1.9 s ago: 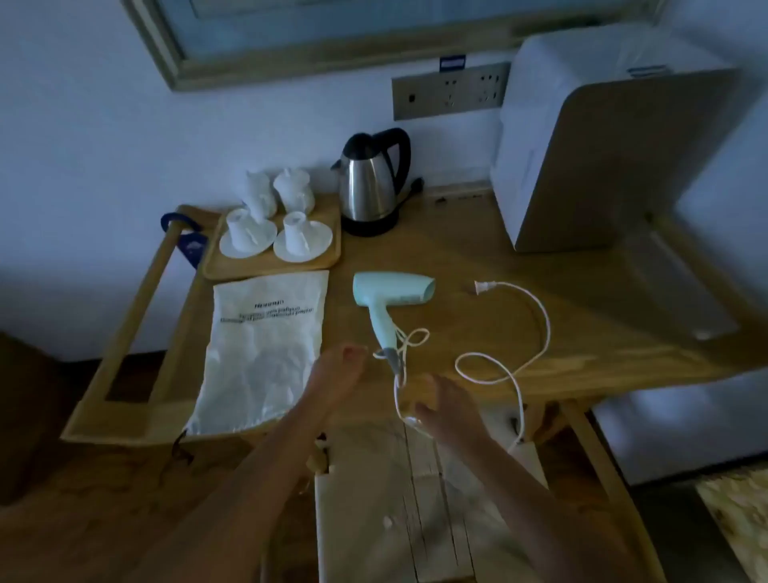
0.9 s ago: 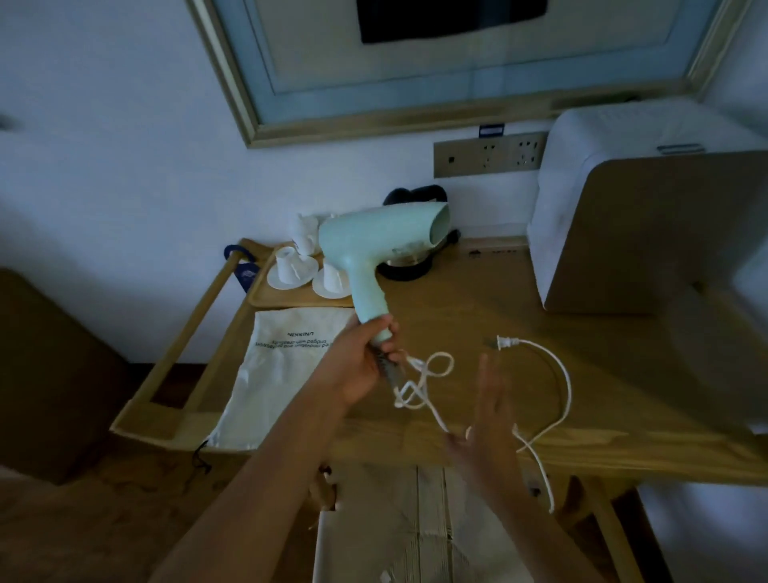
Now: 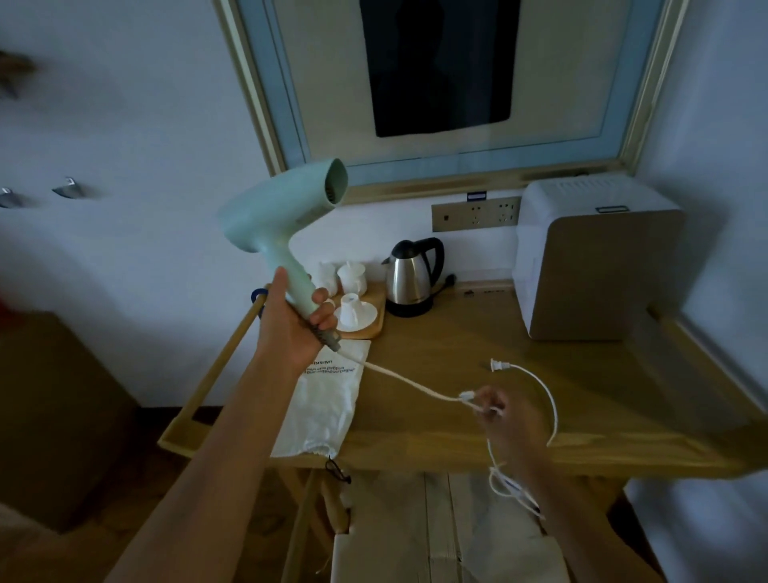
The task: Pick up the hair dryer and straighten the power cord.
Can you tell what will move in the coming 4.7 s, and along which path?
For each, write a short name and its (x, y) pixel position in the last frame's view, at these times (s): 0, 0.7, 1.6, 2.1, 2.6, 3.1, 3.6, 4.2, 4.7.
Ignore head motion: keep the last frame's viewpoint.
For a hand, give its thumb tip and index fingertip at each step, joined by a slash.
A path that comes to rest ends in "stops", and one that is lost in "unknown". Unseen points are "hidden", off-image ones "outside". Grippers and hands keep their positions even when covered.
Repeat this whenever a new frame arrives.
mint green hair dryer with white cord: (275, 220) (329, 229) (271, 248) (242, 250) (236, 238) (219, 228) (355, 208) (311, 251) (418, 374)
left hand: (288, 268)/(312, 283) (319, 278)/(340, 299) (264, 284)/(281, 305) (242, 286)/(260, 306) (227, 274)/(242, 294) (215, 264)/(234, 283) (330, 256)/(347, 286) (278, 286)/(303, 319) (361, 400)/(369, 391)
right hand: (475, 409)/(471, 406) (400, 421)/(377, 364) (404, 408)/(416, 417) (419, 449)/(430, 457) (453, 406)/(458, 427) (503, 401)/(502, 383) (357, 371)/(340, 366) (485, 435)/(489, 445) (433, 285)/(434, 290)

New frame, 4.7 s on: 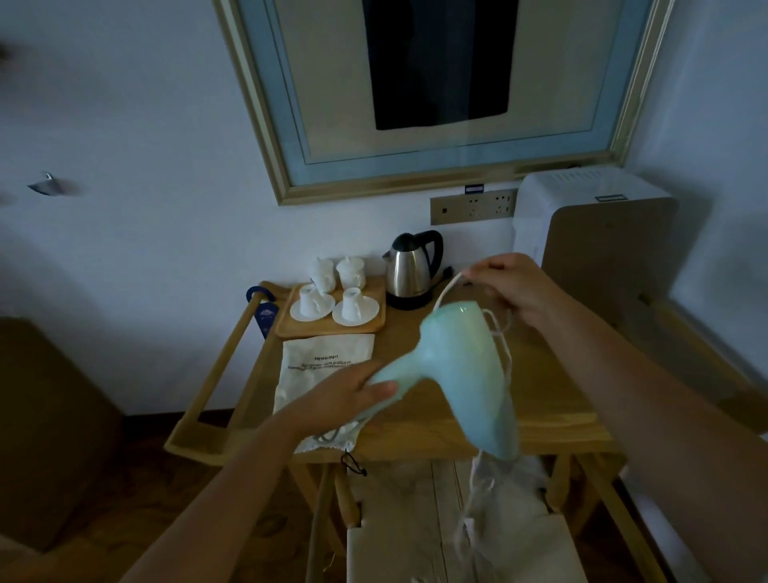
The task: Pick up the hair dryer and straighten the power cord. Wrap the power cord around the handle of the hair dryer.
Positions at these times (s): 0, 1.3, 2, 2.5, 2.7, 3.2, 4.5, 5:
mint green hair dryer with white cord: (454, 358) (355, 286) (337, 282) (327, 303) (332, 332) (278, 270) (309, 195) (435, 270)
left hand: (402, 385)/(406, 377) (332, 326)/(357, 338) (315, 318)/(341, 331) (307, 333)/(327, 352) (310, 358)/(326, 379) (269, 300)/(289, 310) (287, 233)/(315, 253) (394, 299)/(406, 324)
right hand: (462, 271)/(461, 277) (461, 411)/(453, 406) (477, 355)/(457, 368) (452, 390)/(449, 398) (472, 352)/(467, 353) (473, 411)/(474, 412) (477, 373)/(494, 376) (425, 341)/(418, 347)

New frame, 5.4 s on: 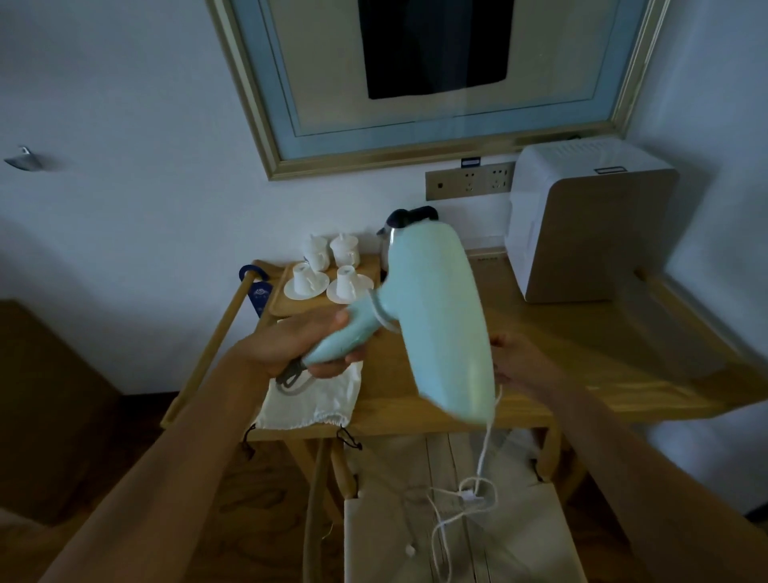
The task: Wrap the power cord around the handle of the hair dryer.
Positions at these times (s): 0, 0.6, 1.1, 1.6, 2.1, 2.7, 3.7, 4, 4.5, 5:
mint green hair dryer with white cord: (420, 301) (406, 318) (396, 283) (389, 315) (409, 387) (385, 282) (412, 402) (403, 336) (404, 300) (358, 292)
left hand: (359, 311)/(380, 333) (381, 334)/(369, 347) (355, 316)/(380, 340) (321, 324)/(351, 351) (379, 388)/(363, 392) (349, 312)/(368, 335) (383, 407)/(369, 400) (368, 361)/(369, 377) (379, 347)/(401, 368) (345, 323)/(357, 350)
right hand: (462, 346)/(458, 356) (420, 323)/(409, 327) (443, 395)/(432, 416) (443, 356)/(452, 373) (405, 302)/(412, 309) (435, 385)/(425, 398) (384, 345)/(388, 354) (415, 368)/(413, 375) (416, 372)/(420, 398) (418, 425)/(422, 445)

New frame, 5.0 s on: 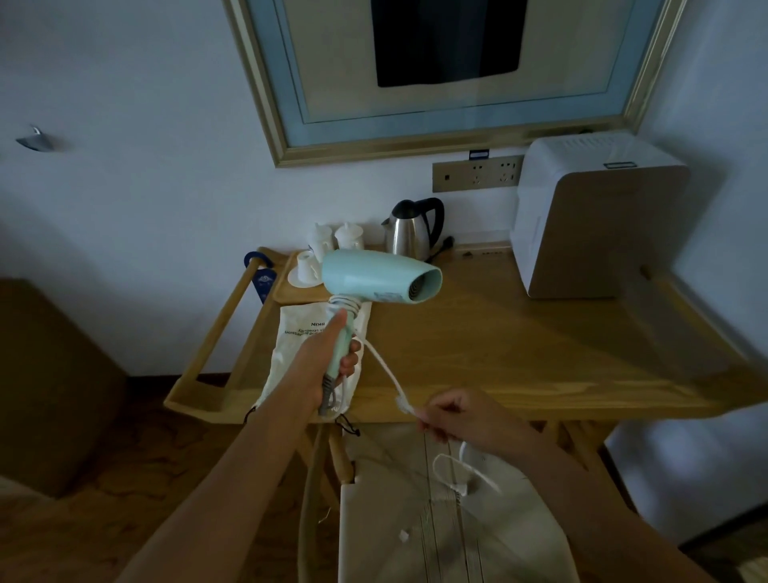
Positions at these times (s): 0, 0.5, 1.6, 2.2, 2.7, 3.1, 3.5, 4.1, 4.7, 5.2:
mint green hair dryer with white cord: (359, 279) (341, 253) (405, 279) (435, 417) (402, 331) (380, 291) (436, 397) (405, 410) (406, 338) (408, 318)
left hand: (346, 309)/(357, 336) (330, 286)/(346, 307) (358, 304)/(376, 336) (399, 416)/(386, 402) (372, 346)/(359, 361) (348, 321)/(366, 347) (374, 386)/(371, 395) (386, 397)/(363, 398) (377, 361)/(369, 380) (357, 338)/(364, 373)
right hand: (414, 410)/(416, 430) (461, 374)/(466, 386) (462, 368)/(464, 387) (429, 323)/(438, 329) (414, 404)/(403, 413) (443, 424)/(438, 444) (447, 358)/(453, 366) (389, 358)/(400, 375) (427, 406)/(424, 417) (434, 402)/(429, 410)

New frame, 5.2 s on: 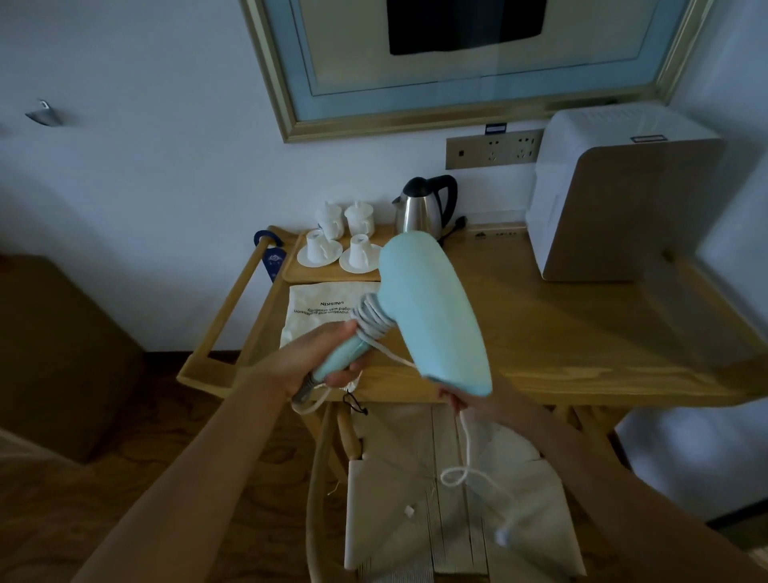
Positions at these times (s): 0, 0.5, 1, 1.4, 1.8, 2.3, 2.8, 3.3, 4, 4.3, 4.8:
mint green hair dryer with white cord: (416, 298) (425, 418) (400, 322) (402, 304) (407, 310) (391, 273) (453, 416) (419, 400) (435, 327) (438, 308) (428, 297)
left hand: (363, 317)/(370, 353) (395, 419)/(384, 398) (376, 342)/(361, 304) (372, 338)/(353, 313) (380, 342)/(372, 356) (368, 307)/(378, 336) (391, 403)/(387, 399) (402, 383)/(374, 392) (404, 361)/(402, 374) (397, 354)/(404, 366) (385, 333)/(399, 354)
right hand: (442, 384)/(436, 392) (421, 333)/(426, 337) (445, 352)/(420, 354) (394, 351)/(385, 352) (442, 365)/(451, 384) (436, 408)/(431, 425) (451, 315)/(465, 335) (400, 344)/(413, 353) (445, 391)/(444, 402) (442, 405)/(435, 416) (464, 407)/(466, 426)

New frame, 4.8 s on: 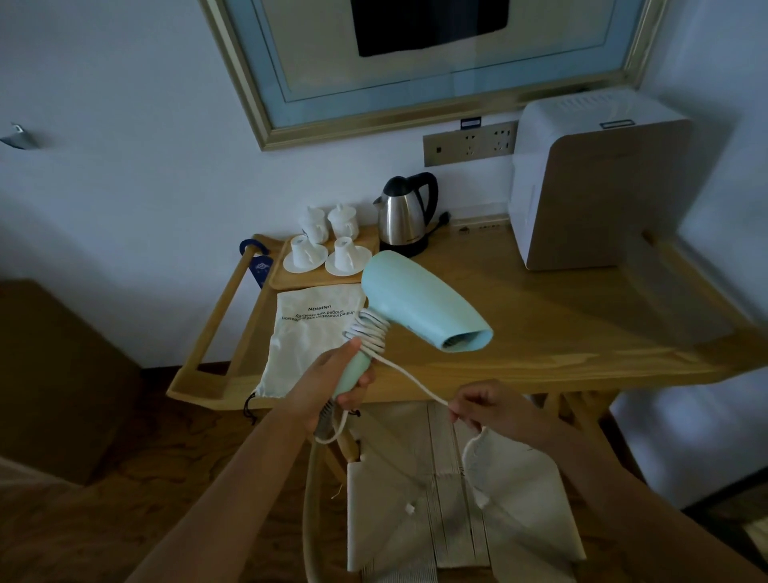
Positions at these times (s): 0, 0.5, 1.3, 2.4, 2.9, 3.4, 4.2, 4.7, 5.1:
mint green hair dryer with white cord: (402, 296) (446, 444) (406, 332) (345, 309) (381, 296) (406, 300) (448, 309) (427, 292) (400, 302)
left hand: (361, 335)/(377, 355) (389, 433)/(384, 422) (376, 360)/(363, 329) (330, 331)/(306, 317) (360, 336)/(334, 305) (380, 342)/(354, 318) (395, 368)/(373, 350) (383, 336)/(396, 361) (332, 333)/(355, 358)
right hand: (446, 402)/(448, 421) (441, 333)/(441, 349) (378, 378)/(363, 373) (465, 369)/(456, 382) (391, 355)/(351, 394) (383, 353)/(373, 382) (370, 303)/(365, 330) (448, 383)/(446, 406) (449, 390)/(449, 396)

